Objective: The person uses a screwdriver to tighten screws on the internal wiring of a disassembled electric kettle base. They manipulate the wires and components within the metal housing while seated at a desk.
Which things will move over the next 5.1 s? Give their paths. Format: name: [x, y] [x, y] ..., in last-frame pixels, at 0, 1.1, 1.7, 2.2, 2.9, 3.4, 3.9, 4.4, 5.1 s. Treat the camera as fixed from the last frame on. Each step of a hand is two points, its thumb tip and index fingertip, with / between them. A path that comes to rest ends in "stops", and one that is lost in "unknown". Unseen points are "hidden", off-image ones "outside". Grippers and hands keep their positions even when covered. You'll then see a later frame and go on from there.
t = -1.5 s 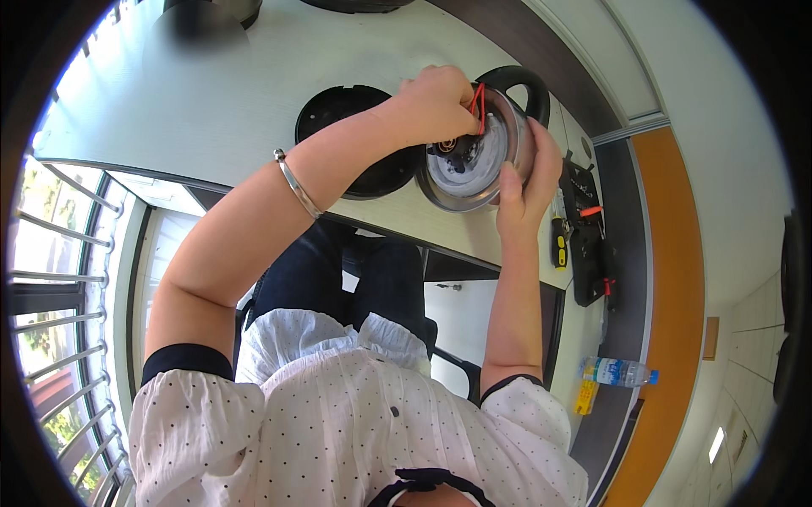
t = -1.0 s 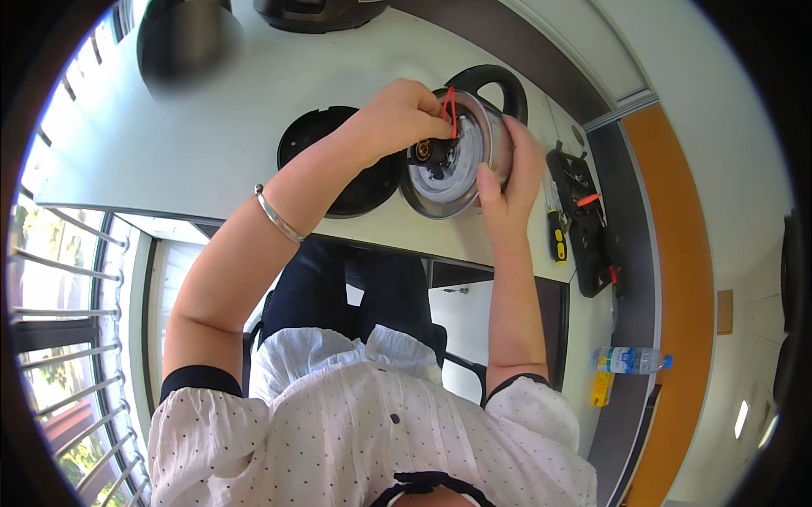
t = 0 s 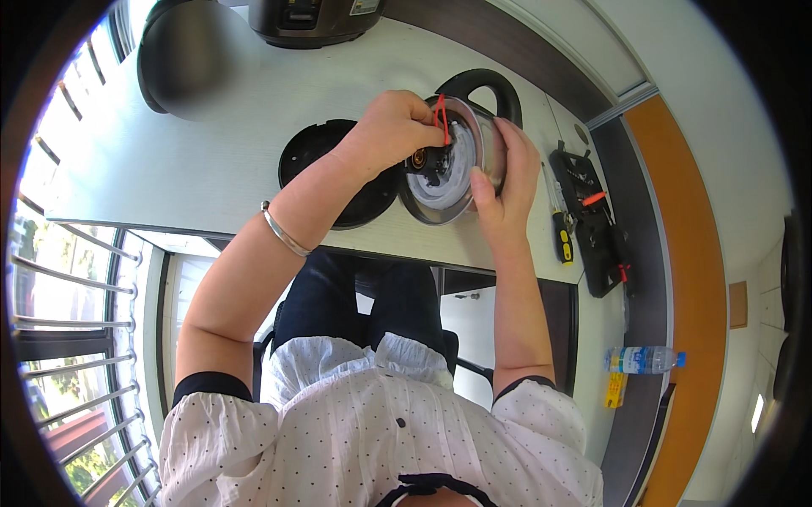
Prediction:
steel kettle with exposed wiring: [454, 152] [450, 151] [456, 154] [454, 156] [447, 152] [455, 148] [423, 126] [415, 110] [427, 100]
round black kettle base cover: [339, 175] [339, 175] [339, 175] [339, 175] [342, 182] [339, 199] [322, 189] [326, 191] [344, 184]
left hand: [446, 140]/[435, 138] [447, 140]/[434, 136] [262, 157]/[292, 184] [251, 191]/[277, 205] [359, 190]/[356, 174] [382, 187]/[383, 105] [366, 163]/[356, 117] [351, 135]/[347, 128] [361, 129]/[362, 125]

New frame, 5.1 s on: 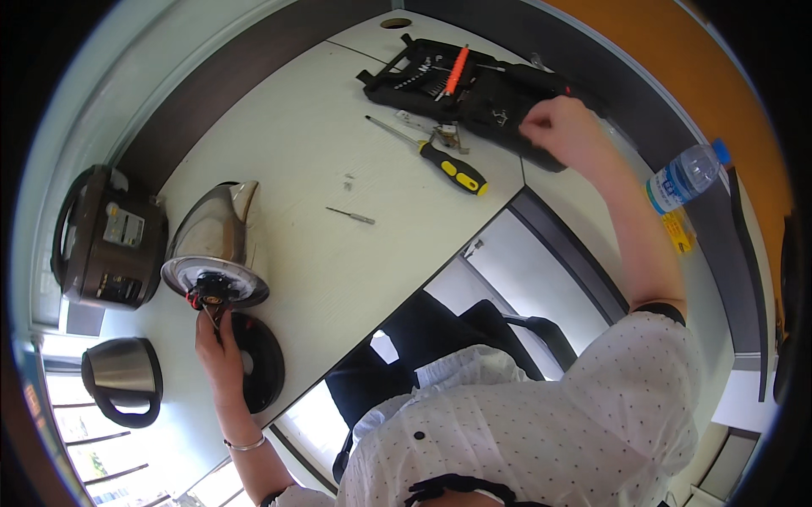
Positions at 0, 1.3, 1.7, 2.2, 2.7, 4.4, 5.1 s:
small thin clear-handled screwdriver: [351, 215] [351, 215] [354, 212] [392, 170] [402, 153] [412, 153] [412, 153]
right hand: [526, 128]/[525, 124] [404, 221]/[411, 201] [370, 223]/[377, 215] [405, 183]/[417, 178] [427, 170]/[424, 166] [483, 83]/[465, 74] [468, 82]/[457, 70]

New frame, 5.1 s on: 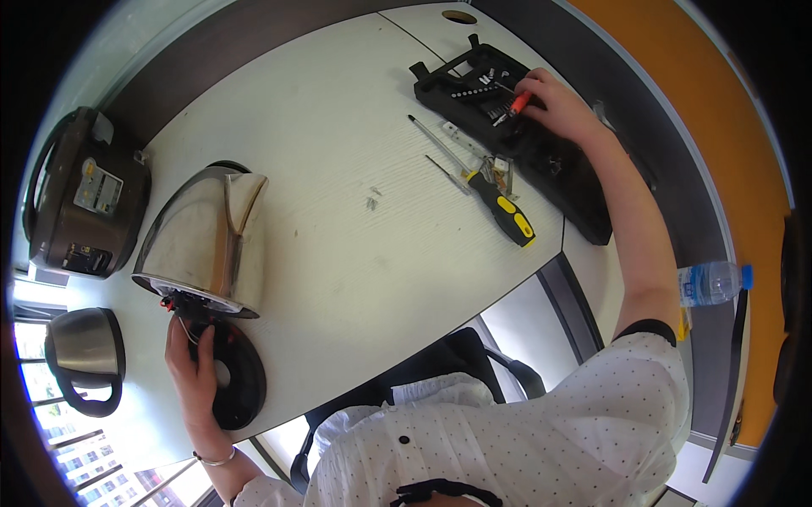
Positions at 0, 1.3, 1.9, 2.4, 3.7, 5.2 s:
small silver wrench: hidden hidden hidden hidden [522, 125] [260, 300]
left hand: [203, 330]/[196, 312] [203, 333]/[195, 314] [202, 333]/[197, 316] [204, 333]/[196, 318] [206, 332]/[196, 313] [170, 308]/[140, 280]
right hand: [525, 109]/[518, 93] [532, 124]/[535, 120] [524, 131]/[526, 128] [524, 134]/[527, 128] [528, 123]/[521, 118] [272, 315]/[257, 286]

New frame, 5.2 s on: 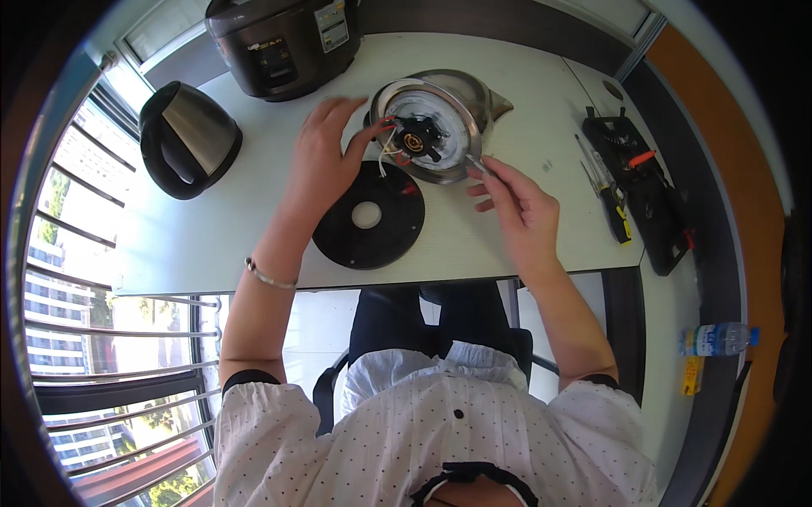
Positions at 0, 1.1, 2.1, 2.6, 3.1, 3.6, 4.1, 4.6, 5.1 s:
steel kettle with exposed wiring: [429, 124] [448, 129] [436, 126] stops
small silver wrench: [480, 166] [469, 155] [461, 148] [462, 149] [465, 148] [462, 148] [468, 149] [471, 145] [464, 152]
left hand: [376, 132]/[366, 96] [391, 114]/[422, 81] [429, 91]/[444, 68] [428, 93]/[441, 73] stops
right hand: [484, 180]/[481, 158] [474, 163]/[476, 168] [468, 156]/[468, 160] [467, 160]/[469, 163] [472, 160]/[477, 167] [471, 171]/[471, 169] [475, 165]/[478, 167] [476, 159]/[482, 166] [464, 156]/[457, 169]

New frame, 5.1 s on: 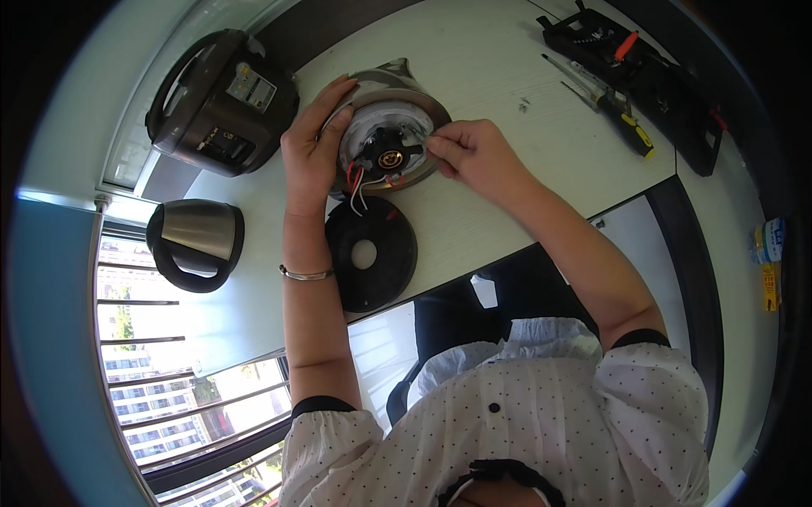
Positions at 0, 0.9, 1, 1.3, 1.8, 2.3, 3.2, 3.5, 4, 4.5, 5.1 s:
right hand: [423, 143]/[425, 159] [431, 145]/[433, 153] [431, 145]/[433, 151] [429, 145]/[432, 149] [426, 145]/[429, 144] [430, 143]/[436, 141] [432, 140]/[442, 142] [429, 142]/[443, 146] [422, 143]/[433, 150] [425, 148]/[437, 150] [421, 138]/[424, 151]

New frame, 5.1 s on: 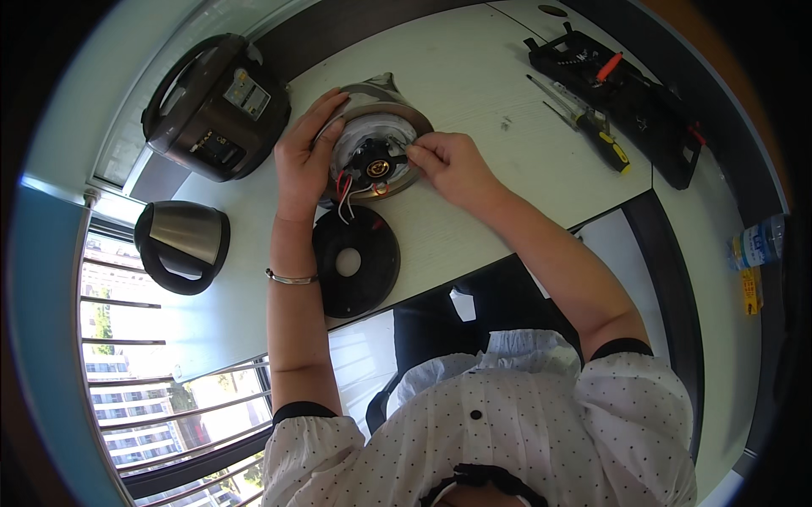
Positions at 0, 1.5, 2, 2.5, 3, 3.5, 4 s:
right hand: [406, 152]/[409, 165] [408, 151]/[417, 158] [411, 153]/[415, 149] [416, 147]/[420, 141] [417, 143]/[431, 142] [418, 139]/[432, 134] [424, 140]/[427, 133]

